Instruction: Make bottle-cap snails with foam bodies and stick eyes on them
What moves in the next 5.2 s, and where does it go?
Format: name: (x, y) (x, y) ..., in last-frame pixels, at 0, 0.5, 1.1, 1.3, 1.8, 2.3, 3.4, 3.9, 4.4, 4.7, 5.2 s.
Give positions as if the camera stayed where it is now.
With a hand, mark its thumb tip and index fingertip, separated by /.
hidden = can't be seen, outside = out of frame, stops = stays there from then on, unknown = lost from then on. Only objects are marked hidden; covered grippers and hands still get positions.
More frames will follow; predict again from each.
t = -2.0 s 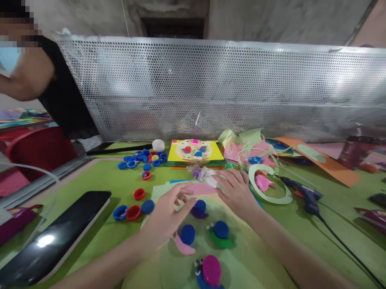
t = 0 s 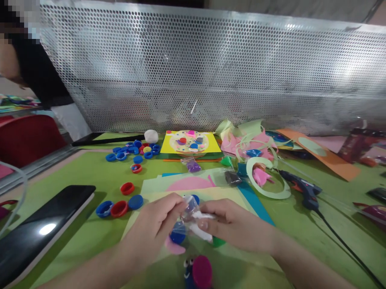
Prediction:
small bag of white clay: (198, 222) (208, 248) (174, 179) (174, 173) (168, 173) stops
small bag of black clay: (232, 177) (232, 177) (230, 176) (227, 176) (201, 184) (199, 198) (199, 210) (208, 214) (209, 212) (204, 216) (203, 237)
left hand: (184, 202)/(179, 221) (198, 229)/(186, 243) (174, 168)/(167, 182) (175, 167)/(167, 175) (182, 187)/(183, 186) (194, 196)/(179, 210) (193, 213)/(183, 218) (195, 213)/(196, 211) (193, 210)/(190, 215) (187, 207)/(186, 215) (190, 216)/(177, 231)
right hand: (196, 221)/(196, 232) (197, 220)/(204, 237) (228, 173)/(227, 173) (228, 178)/(230, 173) (210, 188)/(196, 177) (188, 224)/(207, 215) (192, 225)/(193, 194) (193, 228)/(192, 190) (198, 210)/(195, 187) (203, 196)/(204, 205) (195, 217)/(193, 225)

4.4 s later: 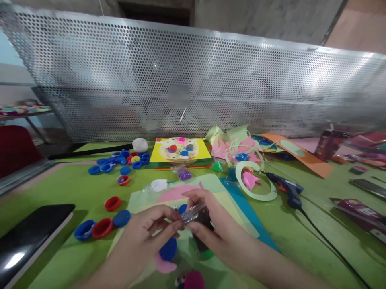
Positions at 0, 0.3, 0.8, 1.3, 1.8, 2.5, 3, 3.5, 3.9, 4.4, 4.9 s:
small bag of black clay: (199, 222) (194, 228) (192, 252) (161, 192) (151, 194) (158, 192) stops
small bag of green clay: (217, 167) (217, 167) (217, 167) (217, 169) (214, 160) (177, 207) (176, 214) (185, 222) (190, 212) (190, 211) (188, 215)
left hand: (183, 222)/(181, 227) (177, 219)/(177, 229) (180, 229)/(167, 248) (160, 184)/(160, 186) (161, 192)/(166, 186) (176, 211)/(166, 228) (179, 219)/(172, 237) (176, 218)/(170, 235) (167, 207)/(164, 202) (170, 208)/(158, 172) (174, 220)/(160, 173)
right hand: (188, 222)/(185, 198) (193, 206)/(195, 216) (184, 230)/(183, 239) (214, 172)/(216, 165) (214, 162)/(212, 160) (192, 202)/(197, 207) (180, 223)/(194, 240) (190, 232)/(182, 213) (190, 223)/(182, 205) (183, 226)/(183, 202) (183, 222)/(183, 210)

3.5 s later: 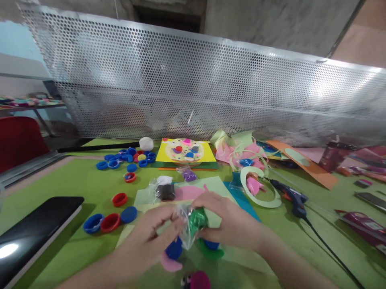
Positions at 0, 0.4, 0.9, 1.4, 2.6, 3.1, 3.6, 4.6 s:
small bag of green clay: (195, 222) (200, 211) (199, 211) (197, 214) (198, 216) (206, 197) (201, 205) (196, 225)
left hand: (185, 217)/(178, 233) (177, 206)/(174, 200) (179, 206)/(168, 171) (182, 219)/(171, 172) (181, 202)/(162, 169) (178, 192)/(165, 172) (180, 200)/(171, 180) (182, 219)/(167, 175)
right hand: (198, 232)/(190, 213) (198, 223)/(190, 205) (191, 225)/(190, 202) (191, 221)/(190, 210) (189, 223)/(190, 214) (200, 200)/(201, 192) (195, 213)/(197, 199) (183, 247)/(188, 225)

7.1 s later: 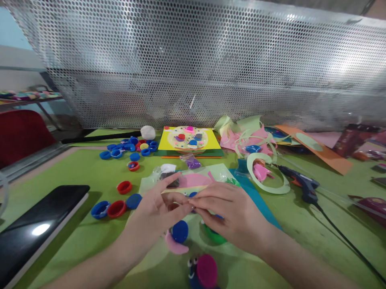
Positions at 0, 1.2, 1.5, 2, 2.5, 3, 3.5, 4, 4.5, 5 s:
tiny piece of green clay: (191, 202) (195, 199) (197, 202) (195, 206) (194, 205) (194, 205) (195, 201) (196, 197) (197, 193) hidden
left hand: (193, 201)/(179, 173) (192, 199)/(183, 175) (197, 208)/(186, 177) (197, 207)/(186, 179) (194, 203)/(185, 178) (193, 198)/(186, 179) (192, 201)/(179, 177) (184, 188)/(175, 170) (191, 197)/(181, 174) (194, 201)/(190, 182)
right hand: (197, 209)/(188, 207) (202, 199)/(196, 197) (199, 202)/(195, 203) (201, 204)/(197, 207) (203, 196)/(192, 196) (198, 204)/(190, 203) (198, 210)/(189, 209) (206, 198)/(198, 195) (202, 195)/(199, 197) (201, 198)/(200, 202)

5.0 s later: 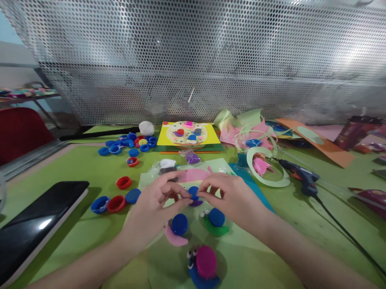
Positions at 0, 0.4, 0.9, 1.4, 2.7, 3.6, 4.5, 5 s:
left hand: (192, 195)/(189, 176) (192, 203)/(196, 183) (195, 205)/(200, 176) (193, 200)/(191, 166) (186, 197)/(192, 198) (186, 200)/(195, 179) (188, 199)/(192, 203) (192, 203)/(200, 207)
right hand: (200, 192)/(199, 196) (204, 196)/(202, 201) (209, 195)/(203, 200) (202, 199)/(199, 209) (200, 195)/(200, 205) (199, 194)/(201, 203) (201, 192)/(207, 207) (207, 190)/(203, 194)

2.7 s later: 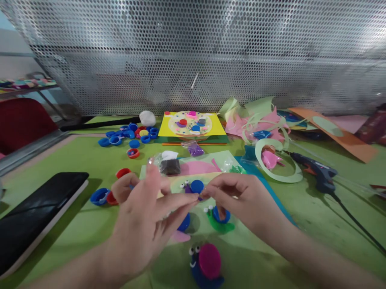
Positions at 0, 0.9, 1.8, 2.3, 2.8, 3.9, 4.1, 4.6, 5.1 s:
left hand: (188, 193)/(194, 194) (187, 195)/(197, 173) (190, 194)/(194, 199) (195, 198)/(203, 202) (198, 207)/(205, 182) (196, 208)/(213, 176) (195, 210)/(213, 178) (197, 206)/(202, 166) (195, 209)/(204, 170)
right hand: (203, 190)/(203, 201) (202, 189)/(204, 199) (204, 187)/(211, 203) (211, 184)/(207, 188) (220, 173)/(216, 177) (222, 174)/(221, 182) (222, 174)/(221, 183) (220, 172)/(220, 182) (218, 179)/(216, 183)

